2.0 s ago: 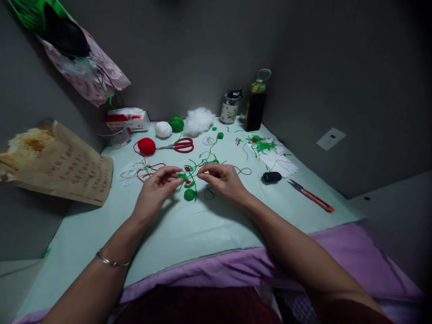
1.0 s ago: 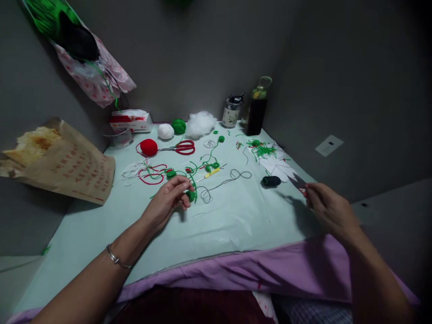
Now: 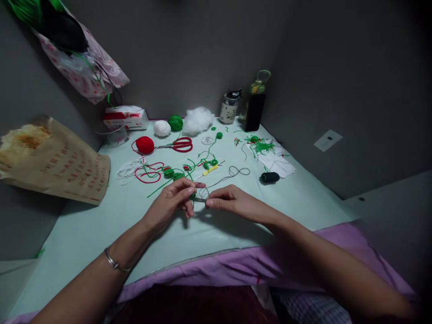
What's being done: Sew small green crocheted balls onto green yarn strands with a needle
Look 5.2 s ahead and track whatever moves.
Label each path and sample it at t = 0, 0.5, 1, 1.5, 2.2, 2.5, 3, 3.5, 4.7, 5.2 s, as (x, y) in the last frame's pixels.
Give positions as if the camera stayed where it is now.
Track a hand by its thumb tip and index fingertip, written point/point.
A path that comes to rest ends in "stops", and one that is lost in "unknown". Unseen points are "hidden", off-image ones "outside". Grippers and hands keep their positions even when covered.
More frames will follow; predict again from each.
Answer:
orange thread snips: (203, 201) (204, 201) (202, 203) (256, 194) (265, 194) stops
long dark thread: (223, 180) (223, 179) (223, 180) (223, 180) (218, 176) (239, 176) (240, 175) (240, 176) (195, 159) (191, 164)
left hand: (197, 188)/(196, 191) (198, 189)/(196, 193) (198, 189)/(196, 192) (199, 190)/(199, 193) (175, 197)/(173, 207) (197, 187)/(193, 198) (193, 181)/(194, 182) (194, 190)/(195, 193) (92, 177)/(79, 169) unknown
right hand: (204, 204)/(214, 214) (204, 204)/(214, 213) (203, 208)/(212, 215) (241, 196)/(235, 183) (248, 159)/(246, 163) (194, 200)/(186, 191) (197, 185)/(194, 190) (199, 189)/(198, 192) (255, 150)/(252, 156) (284, 142)/(284, 142)

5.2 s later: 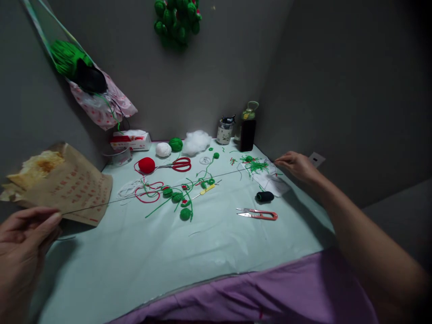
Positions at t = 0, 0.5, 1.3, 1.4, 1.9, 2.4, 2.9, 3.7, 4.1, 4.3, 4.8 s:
small green crocheted ball: (185, 214) (185, 214) (170, 189) (175, 190) (180, 192) (179, 193) (182, 199) (181, 199) (185, 205) stops
long dark thread: (189, 183) (202, 213) (196, 219) (195, 219) (187, 223) (187, 224) (185, 224) stops
sewing needle: hidden hidden (202, 181) (197, 186) (188, 202) (188, 201) (188, 203) (190, 202) (193, 204) stops
right hand: (275, 163)/(275, 163) (300, 146)/(294, 146) (206, 183)/(205, 183) (201, 189)/(200, 189) (190, 204)/(190, 206) (190, 205)/(191, 208) (189, 205)/(190, 208) (191, 205)/(190, 205) (193, 206)/(193, 207) (195, 206)/(194, 207) (194, 206)/(196, 204)

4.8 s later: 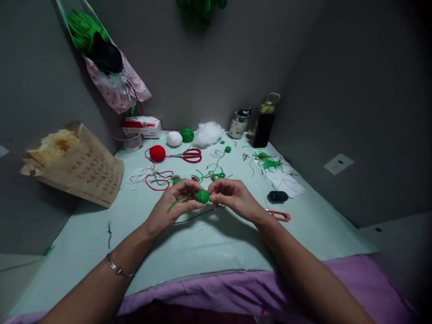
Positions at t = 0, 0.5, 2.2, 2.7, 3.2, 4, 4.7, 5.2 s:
small green crocheted ball: (203, 196) (202, 196) (180, 182) (186, 185) (181, 181) (188, 180) (188, 183) (192, 186)
long dark thread: (196, 217) (195, 217) hidden (210, 199) (211, 210) (213, 219) stops
sewing needle: (209, 195) (209, 195) hidden hidden hidden (201, 189) (199, 191) (198, 193)
left hand: (203, 204)/(202, 189) (202, 205)/(206, 191) (186, 183)/(187, 178) (190, 189)/(194, 179) (185, 182)/(188, 176) (189, 184)/(189, 177) (191, 187)/(187, 180) (194, 189)/(188, 185)

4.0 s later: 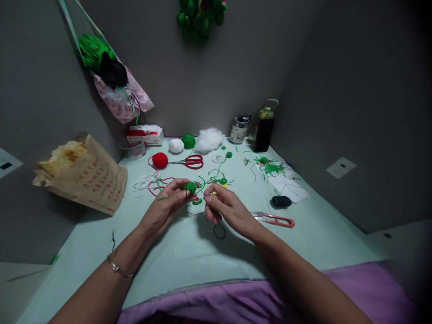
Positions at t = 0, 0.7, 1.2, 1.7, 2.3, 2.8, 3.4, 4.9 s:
small green crocheted ball: (190, 187) (191, 190) (194, 193) (196, 197) (195, 200) (193, 196) (195, 198) (194, 192)
long dark thread: (216, 227) (214, 224) (215, 225) (213, 224) (220, 192) (241, 202) (214, 217) (203, 233)
left hand: (191, 191)/(191, 184) (193, 194)/(189, 187) (196, 196)/(191, 192) (200, 201)/(196, 194) (195, 206)/(200, 197) (196, 202)/(196, 192) (197, 204)/(198, 194) (195, 196)/(195, 187)
right hand: (205, 197)/(204, 201) (206, 202)/(205, 206) (201, 205)/(203, 206) (199, 203)/(207, 201) (263, 151)/(252, 160) (284, 142)/(269, 149) (219, 196)/(210, 204) (211, 201)/(209, 206)

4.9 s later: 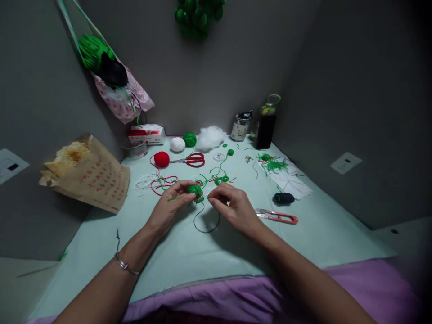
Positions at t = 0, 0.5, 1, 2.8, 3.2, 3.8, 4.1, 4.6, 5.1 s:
small green crocheted ball: (195, 190) (195, 190) (197, 193) (195, 195) (192, 192) (197, 199) stops
long dark thread: (205, 230) (205, 230) (205, 231) (224, 186) (226, 186) (229, 186) (229, 187) (212, 211) (209, 214)
sewing needle: (206, 196) (206, 196) (203, 196) (266, 143) hidden hidden hidden (208, 192) (207, 196)
left hand: (196, 194)/(196, 185) (196, 194)/(196, 186) (198, 196)/(196, 188) (198, 199)/(201, 190) (194, 192)/(198, 187) (198, 197)/(202, 194) (194, 194)/(200, 188) stops
right hand: (212, 199)/(210, 204) (212, 199)/(210, 204) (207, 200)/(207, 203) (270, 147)/(268, 158) unknown

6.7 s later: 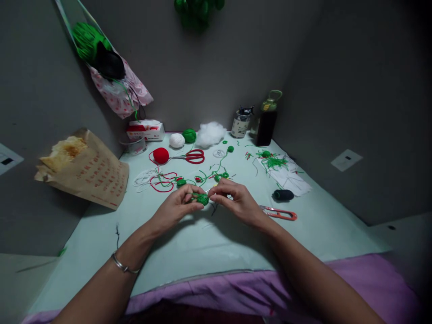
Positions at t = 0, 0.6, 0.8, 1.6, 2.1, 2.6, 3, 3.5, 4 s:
small green crocheted ball: (203, 200) (203, 203) (203, 203) (199, 196) (189, 187) (175, 179) (180, 180) (186, 184) (201, 192)
long dark thread: (214, 210) (215, 212) (215, 211) (239, 199) (233, 201) (225, 203) (189, 192) (204, 228) (207, 226)
sewing needle: (209, 198) (208, 200) (209, 197) hidden hidden hidden hidden (211, 209) (205, 187)
left hand: (204, 205)/(203, 197) (206, 209)/(203, 198) (206, 209)/(204, 197) (204, 202)/(191, 197) (190, 189)/(182, 188) (178, 181)/(166, 185) (183, 184)/(171, 187) (190, 187)/(184, 176) (202, 200)/(204, 188)

